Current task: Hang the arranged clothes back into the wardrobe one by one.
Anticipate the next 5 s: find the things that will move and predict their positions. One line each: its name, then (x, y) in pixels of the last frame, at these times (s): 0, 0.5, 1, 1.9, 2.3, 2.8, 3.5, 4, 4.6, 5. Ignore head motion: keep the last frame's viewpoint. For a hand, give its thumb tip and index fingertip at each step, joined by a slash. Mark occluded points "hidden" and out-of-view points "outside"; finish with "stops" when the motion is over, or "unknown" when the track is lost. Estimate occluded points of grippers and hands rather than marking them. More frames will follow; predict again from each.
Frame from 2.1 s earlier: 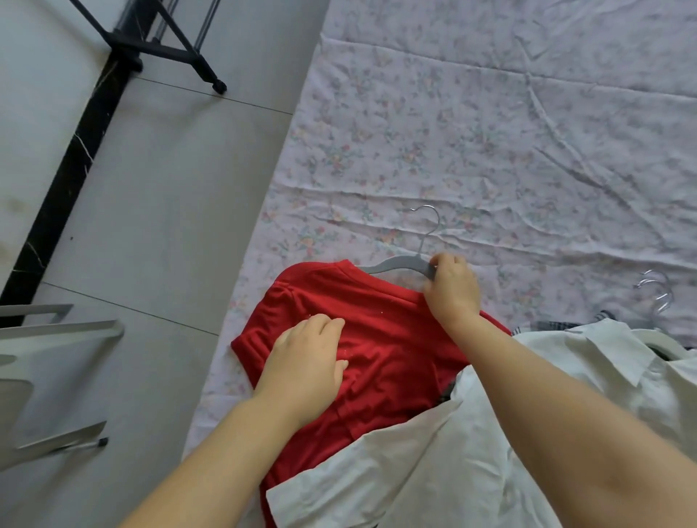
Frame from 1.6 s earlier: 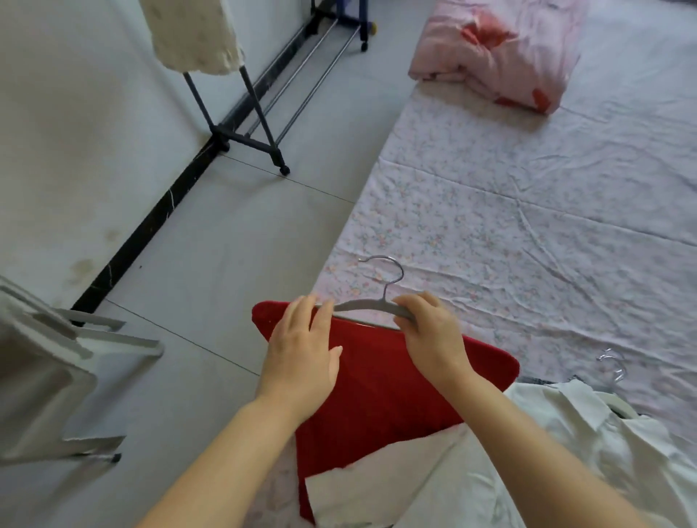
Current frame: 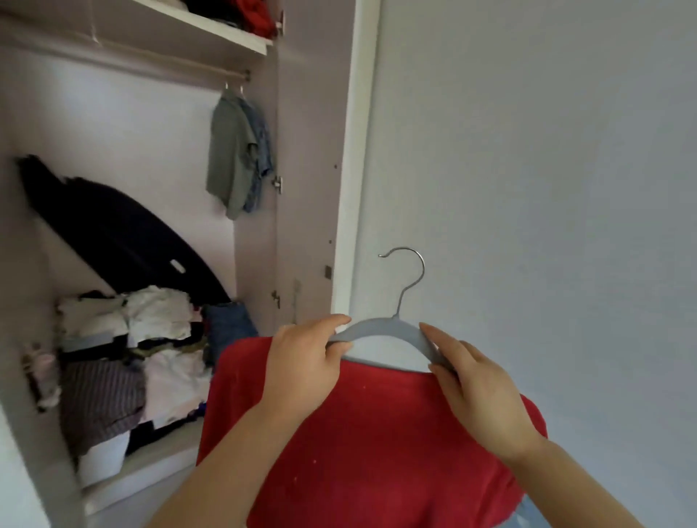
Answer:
red bodysuit top on a grey hanger: (376, 463) (291, 385) (262, 294) (233, 204) (231, 165) (227, 144) (224, 157) stops
left hand: (346, 345)/(347, 318) (240, 297)/(237, 275) (214, 237)/(212, 216) (202, 171)/(195, 157) (189, 150)/(185, 136) (188, 161)/(185, 142) (192, 151)/(189, 136) (203, 185)/(200, 172) (227, 263)/(227, 254) (255, 331)/(260, 325)
right hand: (434, 369)/(421, 326) (325, 287)/(309, 259) (272, 224)/(260, 203) (228, 146)/(222, 134) (228, 110)/(224, 104) (222, 87)/(223, 84) (219, 127)/(215, 117) (226, 195)/(222, 187) (248, 267)/(249, 259) (288, 353)/(298, 341)

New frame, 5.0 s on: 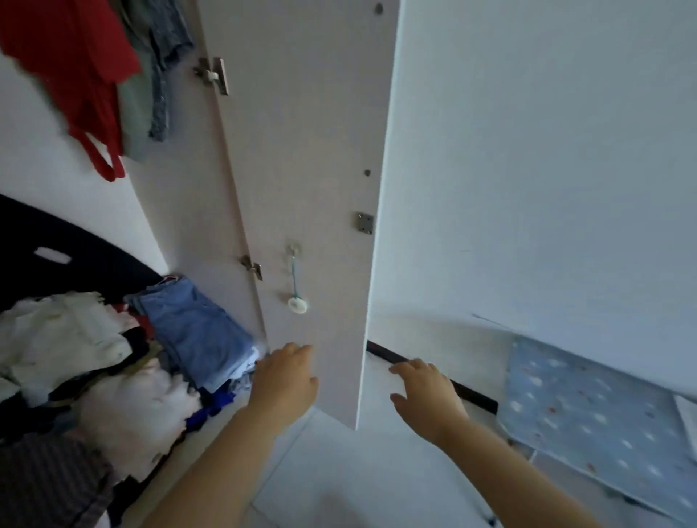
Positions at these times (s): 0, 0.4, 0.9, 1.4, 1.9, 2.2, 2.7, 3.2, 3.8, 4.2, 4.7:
left hand: (314, 367)/(310, 350) outside/(583, 505) unknown
right hand: (389, 386)/(387, 356) outside unknown

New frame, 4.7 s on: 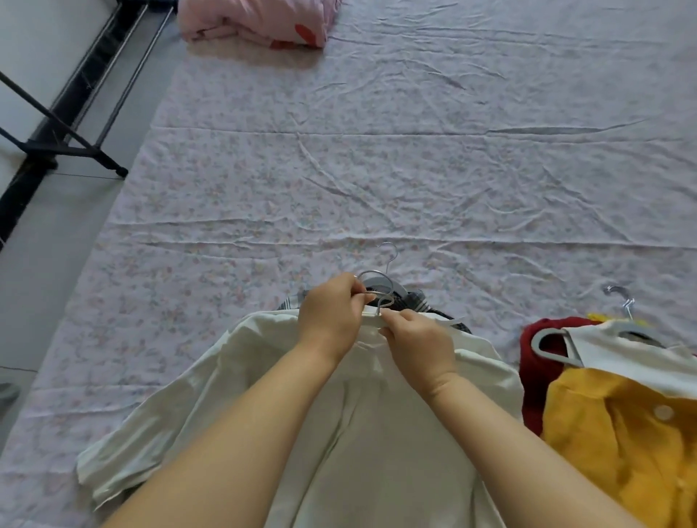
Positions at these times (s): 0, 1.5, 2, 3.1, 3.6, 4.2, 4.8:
plain white collared shirt on a hanger: (365, 446) outside hidden hidden hidden hidden hidden
left hand: (366, 288)/(363, 294) outside unknown
right hand: (388, 343)/(388, 326) outside unknown

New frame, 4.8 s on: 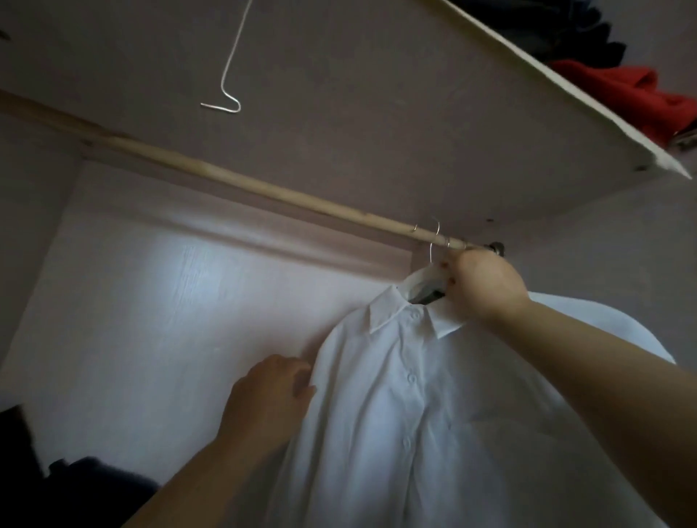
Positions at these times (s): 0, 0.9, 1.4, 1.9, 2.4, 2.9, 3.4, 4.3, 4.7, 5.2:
plain white collared shirt on a hanger: (436, 435) (407, 449) hidden hidden hidden hidden hidden hidden hidden hidden
left hand: (313, 377)/(310, 361) (315, 409)/(313, 385) outside unknown
right hand: (456, 274)/(441, 266) (416, 319)/(411, 296) outside unknown

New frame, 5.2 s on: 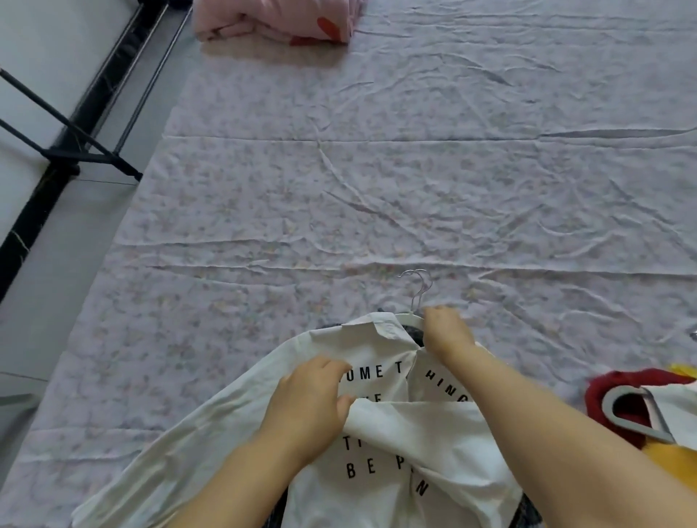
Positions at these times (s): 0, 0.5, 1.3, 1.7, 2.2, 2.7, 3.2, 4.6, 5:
left hand: (354, 380)/(355, 350) (324, 403)/(325, 367) unknown
right hand: (434, 327)/(421, 317) (413, 332)/(405, 333) unknown

